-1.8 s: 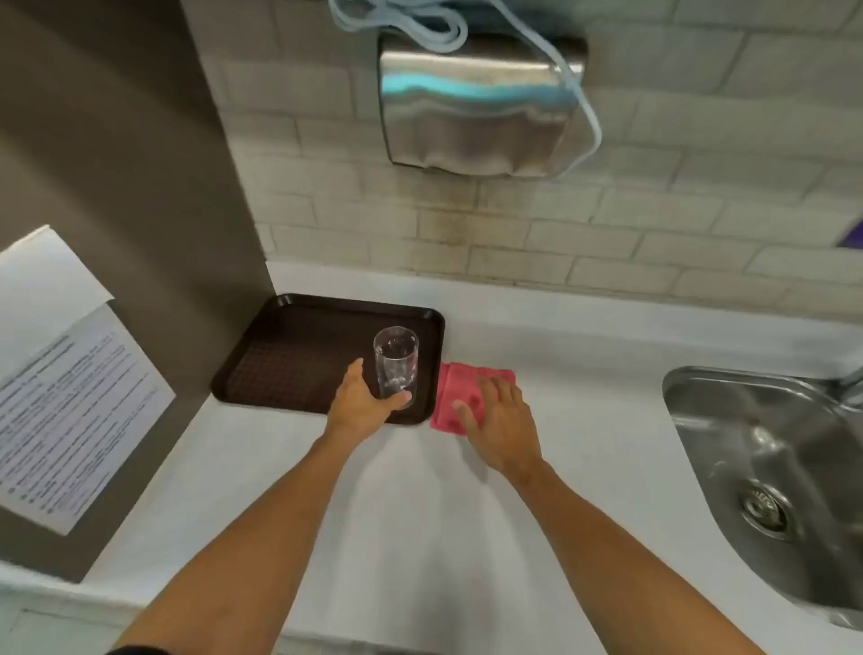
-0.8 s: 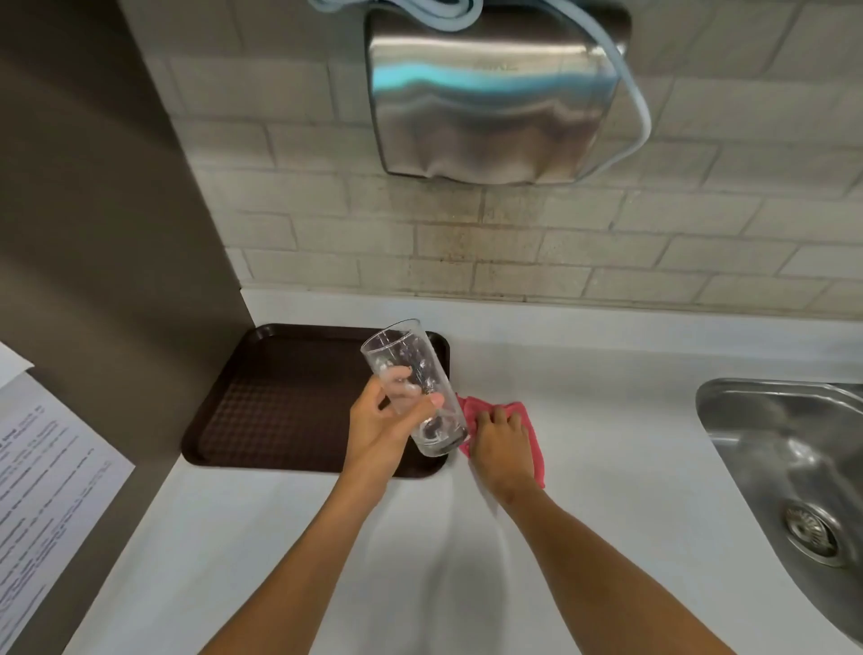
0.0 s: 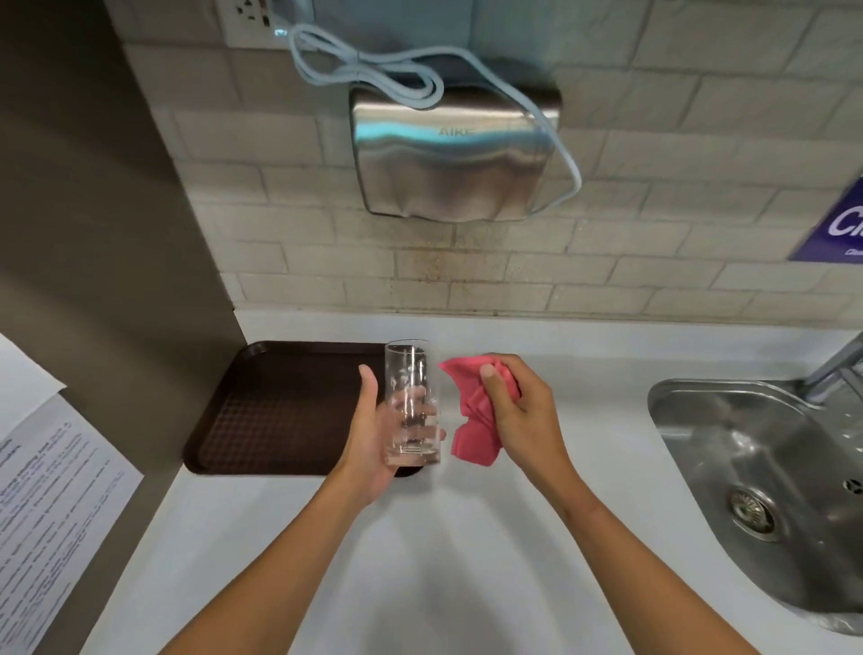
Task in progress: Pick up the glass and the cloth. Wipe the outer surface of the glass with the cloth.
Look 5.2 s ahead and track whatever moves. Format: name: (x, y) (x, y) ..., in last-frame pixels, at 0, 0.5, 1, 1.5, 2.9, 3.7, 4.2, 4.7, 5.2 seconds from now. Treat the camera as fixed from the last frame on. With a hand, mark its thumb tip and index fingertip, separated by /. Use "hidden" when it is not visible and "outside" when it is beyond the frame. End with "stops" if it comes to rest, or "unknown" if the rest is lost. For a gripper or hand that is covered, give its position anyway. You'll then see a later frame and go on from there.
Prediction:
clear drinking glass: (411, 402) (435, 383) (430, 352) (428, 348) (433, 358) (422, 334) (446, 344) (443, 339) (446, 302)
pink cloth: (477, 405) (477, 373) (455, 410) (456, 402) (445, 341) (437, 344) (454, 284) (455, 283) (464, 266)
left hand: (365, 365)/(432, 393) (375, 334)/(458, 344) (374, 309)/(452, 344) (375, 308)/(445, 339) (381, 304)/(452, 343) (360, 293)/(442, 327) (386, 292)/(455, 321) (387, 285)/(461, 298) (400, 261)/(475, 274)
right hand: (487, 365)/(469, 365) (461, 356)/(463, 323) (444, 404)/(433, 383) (439, 391)/(430, 367) (436, 335)/(423, 318) (448, 359)/(426, 333) (456, 315)/(451, 274) (451, 311)/(454, 258) (478, 261)/(483, 200)

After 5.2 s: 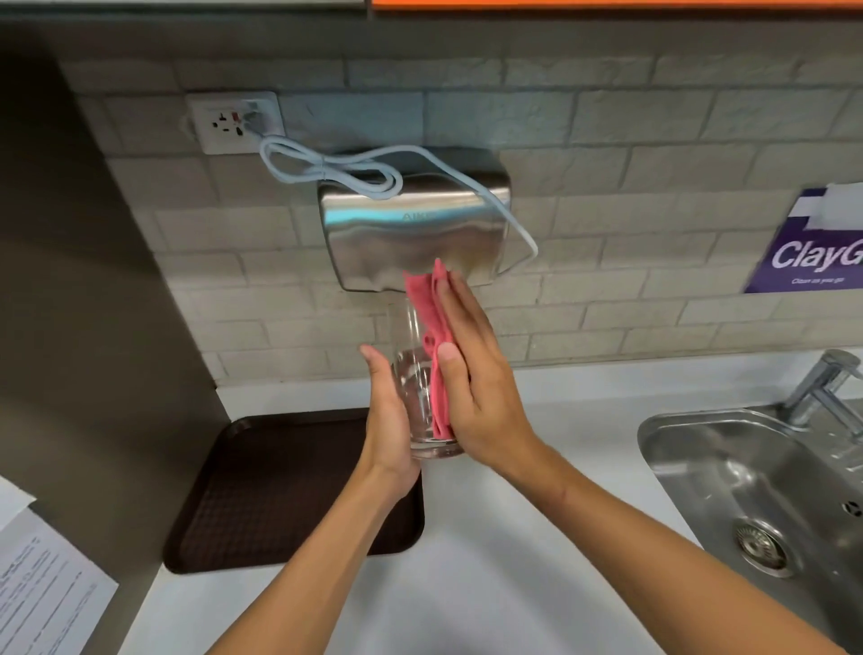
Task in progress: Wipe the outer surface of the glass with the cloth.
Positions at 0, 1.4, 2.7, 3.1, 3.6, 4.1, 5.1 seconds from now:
clear drinking glass: (422, 375) (402, 371) (395, 358) (393, 353) (378, 336) (394, 354) (390, 360)
pink cloth: (434, 344) (422, 355) (398, 402) (392, 390) (383, 381) (420, 364) (391, 310)
left hand: (373, 344)/(448, 345) (372, 338)/(410, 343) (346, 331)/(380, 320) (333, 335)/(387, 326) (315, 329)/(369, 312) (344, 328)/(391, 309) (368, 313)/(401, 299)
right hand: (447, 337)/(446, 281) (425, 346)/(434, 298) (401, 426)/(390, 378) (395, 409)/(387, 357) (383, 411)/(374, 354) (429, 346)/(430, 292) (396, 331)/(391, 281)

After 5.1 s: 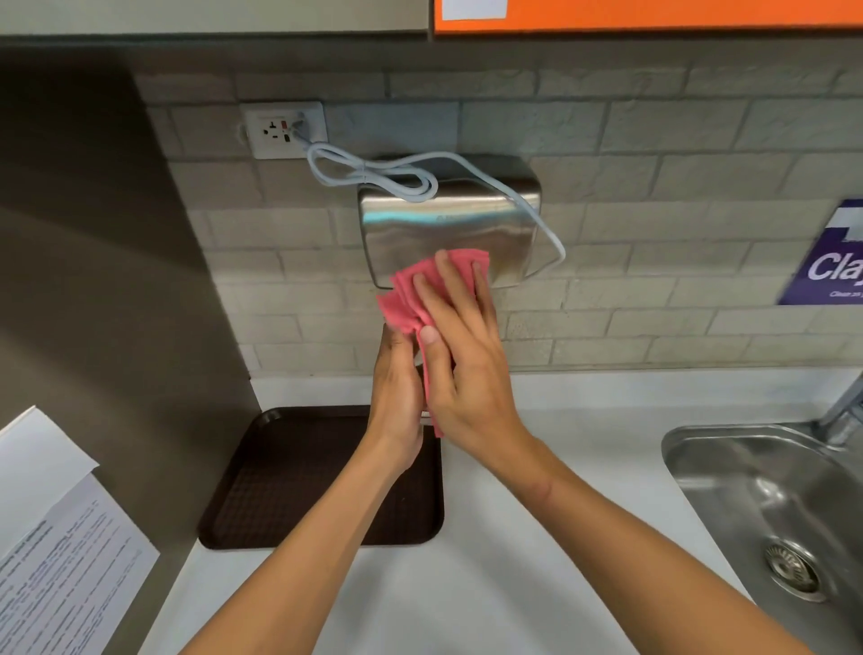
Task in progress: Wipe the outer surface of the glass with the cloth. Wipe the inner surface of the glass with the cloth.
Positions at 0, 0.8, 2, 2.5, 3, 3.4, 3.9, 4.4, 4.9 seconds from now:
clear drinking glass: (422, 351) (441, 345) (416, 335) (411, 326) (416, 340) (450, 376) (454, 374) (447, 374) (445, 355)
pink cloth: (426, 304) (472, 341) (422, 312) (419, 358) (425, 345) (454, 331) (455, 346) (441, 364) (438, 360)
left hand: (404, 306)/(434, 295) (395, 320)/(424, 327) (374, 288)/(435, 291) (377, 281)/(434, 307) (379, 288)/(449, 305) (418, 309)/(473, 328) (423, 301)/(489, 341) (407, 307)/(475, 335) (399, 295)/(482, 335)
right hand: (430, 323)/(427, 277) (488, 315)/(483, 279) (431, 294)/(426, 242) (432, 374)/(422, 324) (444, 349)/(431, 303) (461, 321)/(457, 292) (454, 340)/(447, 321) (453, 358)/(440, 340) (444, 353)/(432, 329)

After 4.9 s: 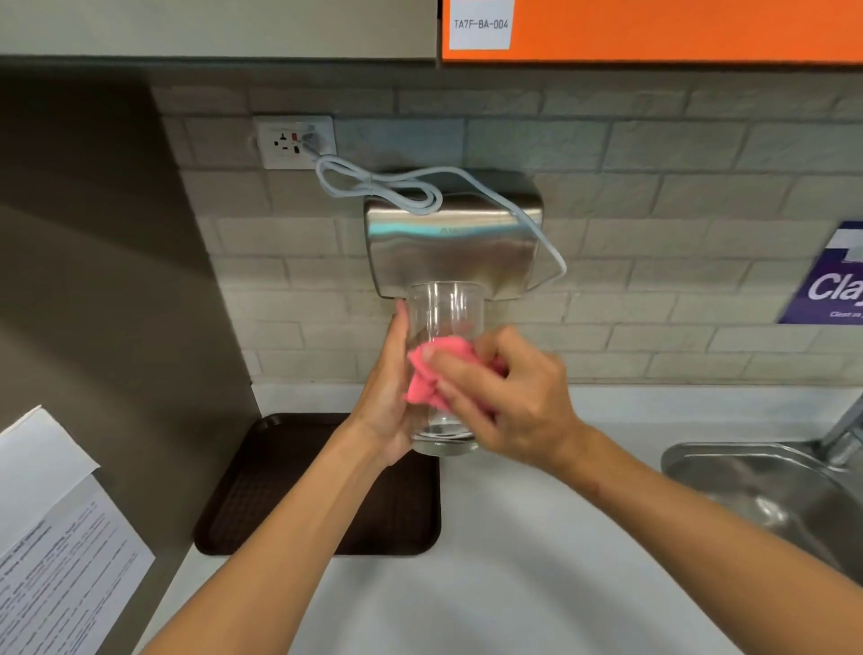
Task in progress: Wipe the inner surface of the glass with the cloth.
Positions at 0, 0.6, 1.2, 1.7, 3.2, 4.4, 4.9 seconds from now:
clear drinking glass: (445, 366) (426, 349) (422, 354) (424, 349) (412, 358) (413, 327) (409, 336)
pink cloth: (438, 370) (422, 377) (414, 412) (415, 417) (424, 328) (428, 357) (414, 350)
left hand: (401, 305)/(483, 346) (390, 288)/(448, 328) (383, 285)/(433, 319) (385, 286)/(440, 325) (382, 294)/(439, 293) (375, 250)/(434, 277) (362, 264)/(435, 290)
right hand: (445, 364)/(433, 340) (435, 371)/(438, 350) (420, 402)/(406, 388) (421, 408)/(412, 401) (430, 295)/(447, 237) (441, 330)/(454, 277) (430, 343)/(440, 287)

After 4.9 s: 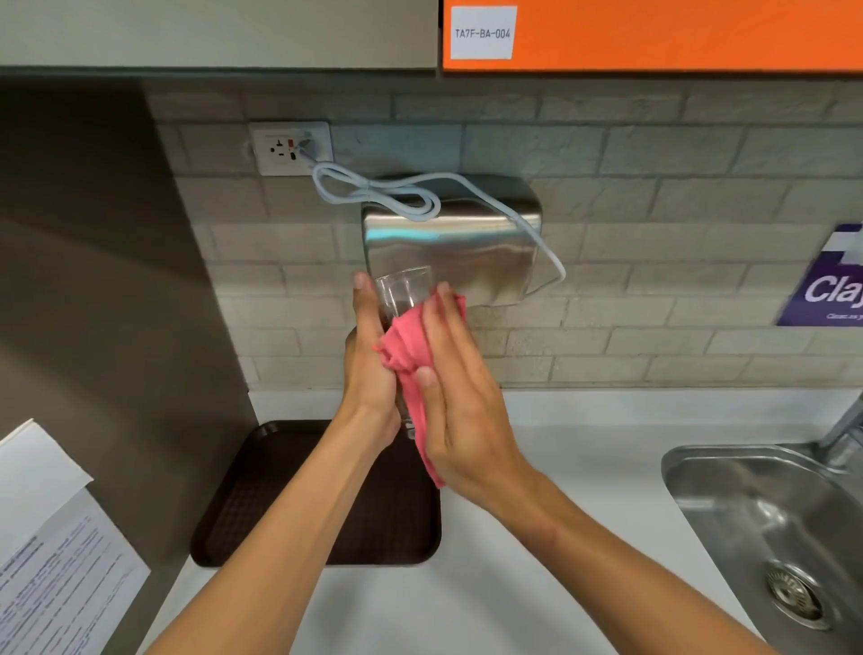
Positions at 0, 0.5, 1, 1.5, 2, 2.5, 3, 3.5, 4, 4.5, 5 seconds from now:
clear drinking glass: (409, 344) (408, 361) (426, 371) (416, 347) (419, 342) (404, 331) (438, 347) (415, 332) (424, 353) (419, 343) (409, 329)
pink cloth: (414, 359) (410, 346) (453, 370) (455, 375) (459, 396) (421, 376) (453, 394) (420, 376) (439, 365) (463, 403) (435, 434)
left hand: (361, 273)/(434, 297) (365, 294)/(445, 314) (465, 317)/(452, 321) (425, 292)/(446, 292) (438, 276)/(437, 275) (421, 266)/(430, 285) (455, 285)/(430, 287) (405, 270)/(442, 306) (445, 294)/(450, 300) (424, 287)/(431, 276) (426, 284)/(393, 262)
right hand: (430, 352)/(440, 295) (423, 353)/(417, 300) (461, 303)/(455, 260) (466, 319)/(434, 311) (471, 338)/(438, 335) (430, 352)/(445, 286) (479, 331)/(442, 336) (431, 371)/(437, 305) (446, 328)/(452, 274) (481, 336)/(442, 350) (463, 361)/(427, 370)

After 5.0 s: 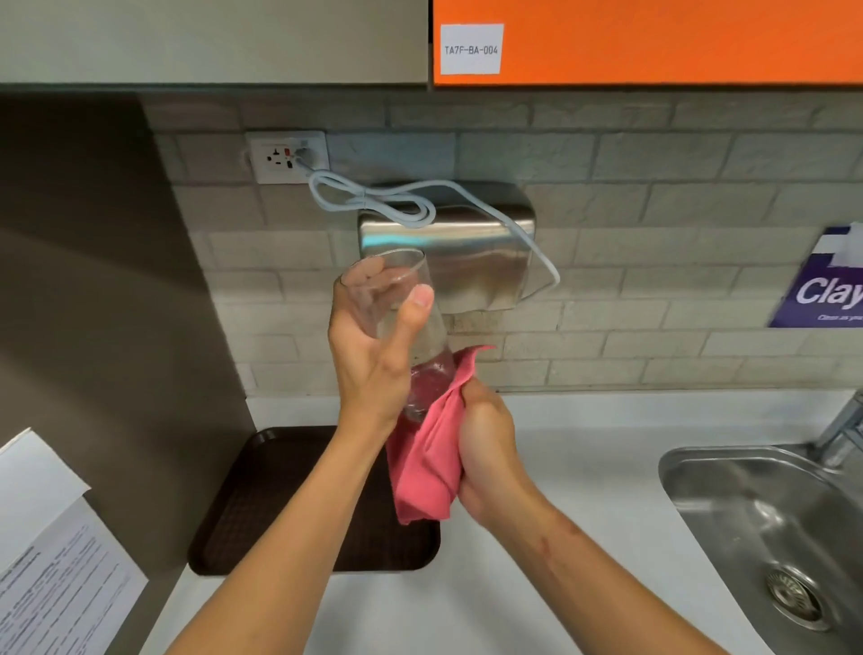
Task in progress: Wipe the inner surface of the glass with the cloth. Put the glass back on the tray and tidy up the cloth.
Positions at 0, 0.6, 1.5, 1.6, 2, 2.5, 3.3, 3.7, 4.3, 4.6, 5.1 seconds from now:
clear drinking glass: (405, 335) (419, 382) (411, 389) (399, 413) (403, 484) (404, 504) (399, 496) stops
pink cloth: (431, 439) (456, 376) (468, 415) (482, 414) (508, 430) (507, 441) (515, 449) (493, 456) (508, 482) (499, 516) (489, 533)
left hand: (421, 290)/(389, 269) (448, 339)/(425, 323) (424, 347)/(412, 336) (415, 372)/(402, 362) (426, 480)/(397, 445) (426, 510)/(396, 471) (482, 416)/(482, 439) (484, 430)/(499, 427) (486, 486)/(473, 453) (471, 526)/(459, 485) (488, 553)/(476, 517)
right hand: (459, 366)/(423, 376) (467, 339)/(441, 318) (479, 384)/(461, 364) (507, 381)/(491, 369) (535, 397)/(516, 385) (534, 406)/(515, 398) (531, 415)/(510, 407) (504, 452)/(505, 418) (539, 466)/(532, 465) (531, 503)/(524, 504) (499, 537)/(494, 512)

